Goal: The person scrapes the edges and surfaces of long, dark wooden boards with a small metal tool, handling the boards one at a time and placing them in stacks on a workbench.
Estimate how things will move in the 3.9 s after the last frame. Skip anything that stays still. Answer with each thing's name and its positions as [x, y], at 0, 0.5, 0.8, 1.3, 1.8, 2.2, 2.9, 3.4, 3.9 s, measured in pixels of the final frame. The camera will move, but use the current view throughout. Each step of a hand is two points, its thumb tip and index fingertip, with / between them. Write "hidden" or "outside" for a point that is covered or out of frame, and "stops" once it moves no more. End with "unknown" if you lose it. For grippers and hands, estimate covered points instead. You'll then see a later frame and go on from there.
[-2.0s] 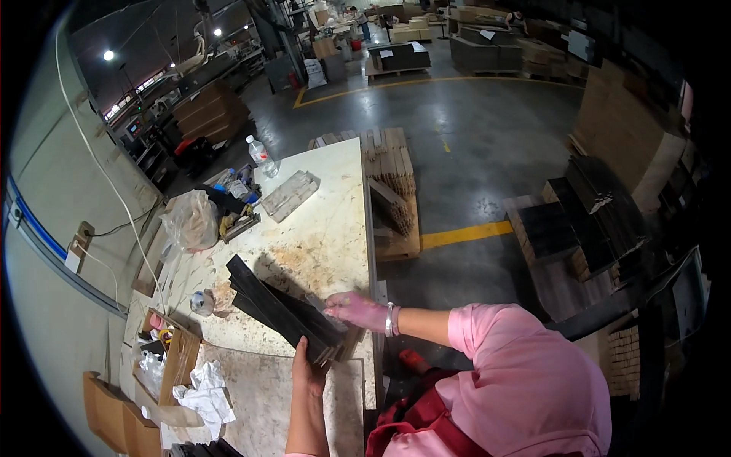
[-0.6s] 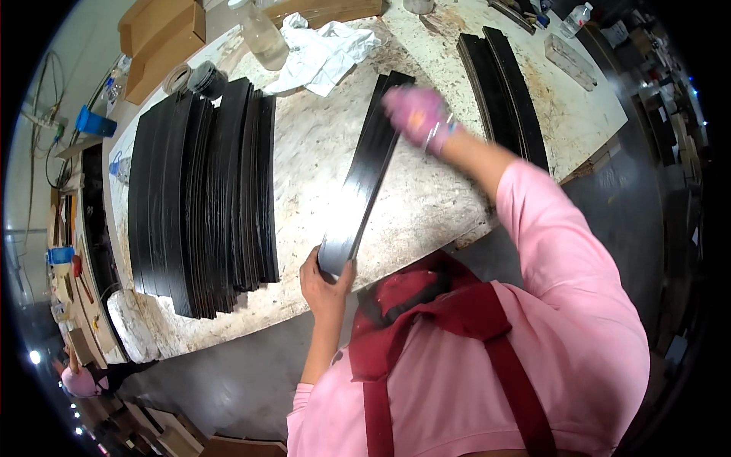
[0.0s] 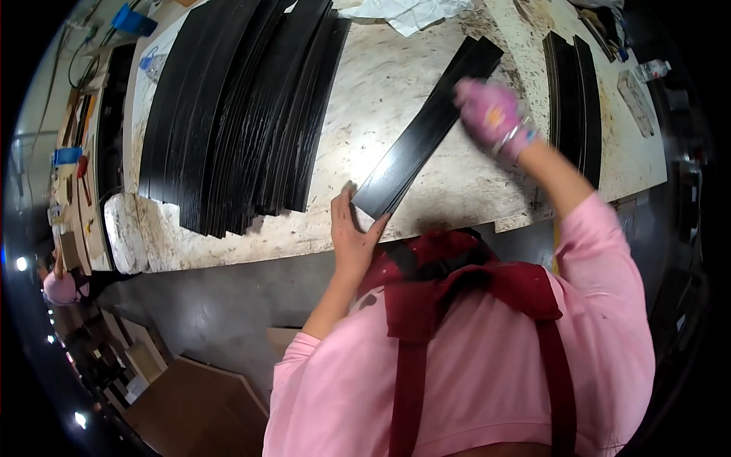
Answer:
small metal scraper blade: hidden [372, 203] [506, 130] [497, 101] [426, 164] [383, 217] [438, 175] [508, 81] [512, 97]
long dark wooden board: [420, 137] [432, 122] [445, 120] [444, 163] [448, 148] [456, 144] [462, 132] [452, 150] [453, 160]
long dark wooden board: [429, 139] [444, 125] [454, 114] stops
left hand: [385, 217]/[344, 182] [384, 216]/[334, 178] [381, 201]/[377, 179] [361, 204]/[390, 215] [358, 188]/[390, 181] [369, 191]/[397, 183] [384, 175]/[405, 170] [387, 215]/[392, 198] [397, 186]/[415, 198]
right hand: [461, 102]/[464, 103] [402, 202]/[403, 196] [504, 142]/[505, 148] [491, 117]/[492, 120] [436, 175]/[440, 173] [407, 224]/[409, 217] [444, 197]/[449, 192] [507, 98]/[505, 104] [515, 99]/[516, 92]

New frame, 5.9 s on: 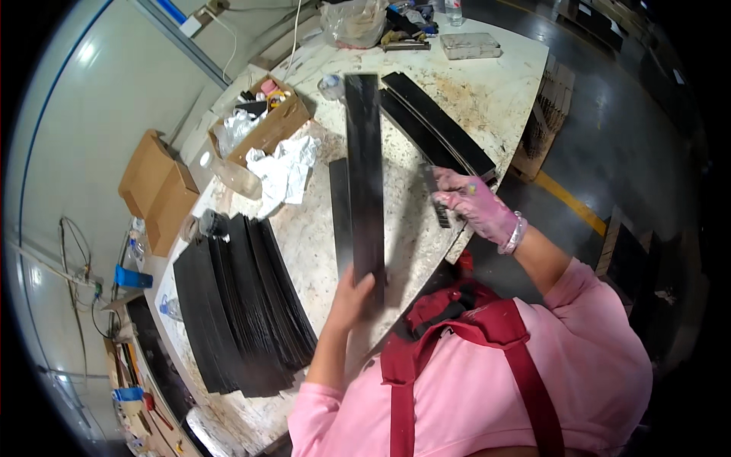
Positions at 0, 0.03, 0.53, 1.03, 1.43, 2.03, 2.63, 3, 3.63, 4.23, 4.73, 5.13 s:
small metal scraper blade: [435, 195] [427, 192] [353, 244] [334, 213] [335, 224] [376, 231] [348, 279] [343, 157] [360, 167] [360, 180] [352, 250] [350, 306]
long dark wooden board: [365, 189] [370, 191] [332, 279] [371, 304] [352, 300] [235, 275] [247, 289] [247, 289] [247, 289] hidden hidden hidden
long dark wooden board: [340, 223] [340, 223] [340, 223] [340, 223] [340, 223] [340, 223] [342, 247] [349, 248] [341, 245] [359, 262] [352, 257] [357, 248]
left hand: [374, 275]/[371, 260] [373, 283]/[370, 268] [341, 323]/[331, 311] [353, 342]/[341, 334] [350, 341]/[338, 333] [255, 315]/[227, 302] [373, 322]/[345, 320] [377, 331]/[352, 331] [360, 322]/[342, 313] [345, 331]/[367, 320] [335, 322]/[350, 305] [335, 314]/[351, 297]
right hand: [438, 193]/[440, 196] [428, 193]/[430, 195] [359, 271]/[366, 266] [355, 217]/[348, 210] [357, 223]/[357, 214] [381, 232]/[390, 230] [361, 275]/[366, 271] [347, 161]/[351, 162] [357, 161]/[360, 157] [369, 192]/[372, 189] [363, 235]/[366, 236] [367, 292]/[366, 289]

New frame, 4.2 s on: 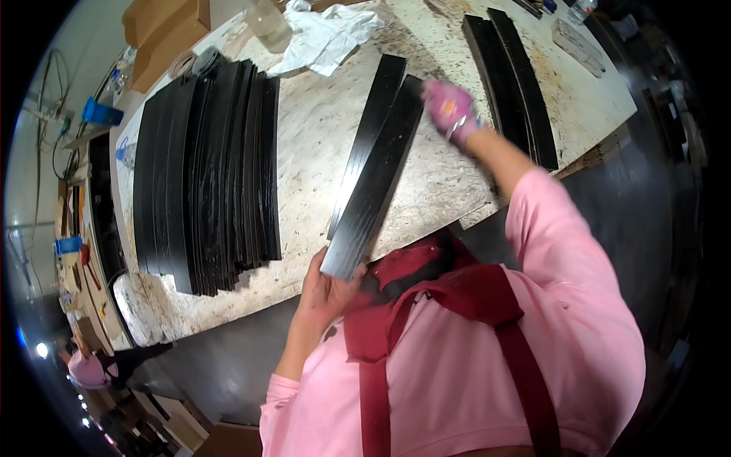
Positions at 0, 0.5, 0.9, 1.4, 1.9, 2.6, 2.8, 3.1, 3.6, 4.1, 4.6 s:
small metal scraper blade: [417, 88] [370, 157] [339, 220] [366, 223] [370, 208] [423, 88] [413, 96] [397, 123] [502, 114] [477, 189] [495, 183]
long dark wooden board: [376, 177] [370, 167] [376, 162] [378, 158] [379, 150] [376, 180] [373, 178] [377, 182] [421, 123] [455, 109] [445, 115]
left hand: [320, 246]/[349, 243] [312, 230]/[336, 217] [315, 220]/[341, 208] [328, 211]/[355, 199] [331, 205]/[356, 196] [318, 254]/[327, 247] [315, 252]/[323, 244] [324, 257]/[330, 250] [409, 125]/[435, 137] [455, 109]/[473, 112] [443, 116]/[460, 116]
right hand: [420, 105]/[423, 104] [391, 147]/[393, 150] [367, 214]/[366, 210] [371, 227]/[374, 222] [384, 219]/[391, 215] [431, 98]/[433, 102] [429, 100]/[429, 101] [412, 129]/[416, 127] [497, 127]/[503, 127] [487, 212]/[490, 206] [494, 206]/[499, 203]

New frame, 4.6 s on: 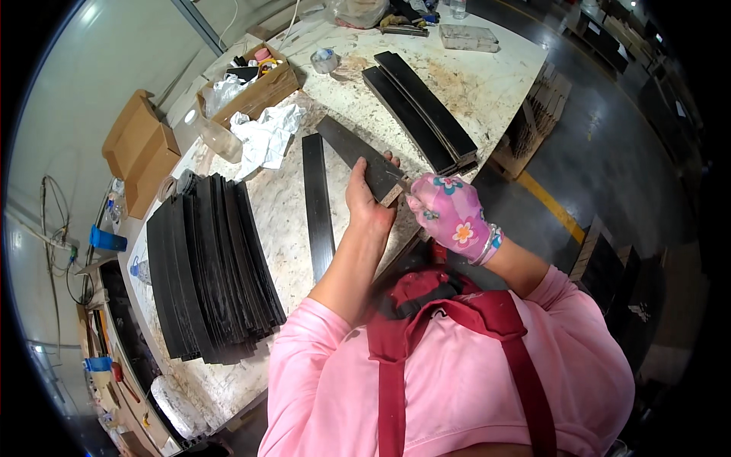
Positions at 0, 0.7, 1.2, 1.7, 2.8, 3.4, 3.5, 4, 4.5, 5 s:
small metal scraper blade: [403, 185] [439, 170] [326, 200] [379, 155] [305, 216] [333, 125] [318, 143] [298, 288] [317, 194] [323, 220]
long dark wooden board: [360, 158] [331, 155] [317, 198] [256, 227] hidden hidden hidden hidden hidden hidden
long dark wooden board: [318, 208] [318, 208] [318, 208] [318, 208] [326, 236] [326, 228] [322, 224] [310, 230] [327, 251] [328, 247]
left hand: [359, 159]/[374, 153] [355, 218]/[358, 210] [329, 278]/[327, 266] [288, 290]/[250, 271] [347, 312]/[318, 309] [334, 311]/[310, 300] [323, 309]/[315, 298] [319, 302]/[328, 296] [326, 329]/[331, 324] [324, 317]/[330, 311]
right hand: [411, 201]/[416, 197] [441, 176]/[447, 180] [340, 218]/[349, 213] [381, 161]/[400, 162] [319, 209]/[323, 208] [331, 129]/[337, 126] [320, 145]/[327, 142] [320, 279]/[316, 272] [324, 188]/[329, 186] [331, 222]/[336, 221]

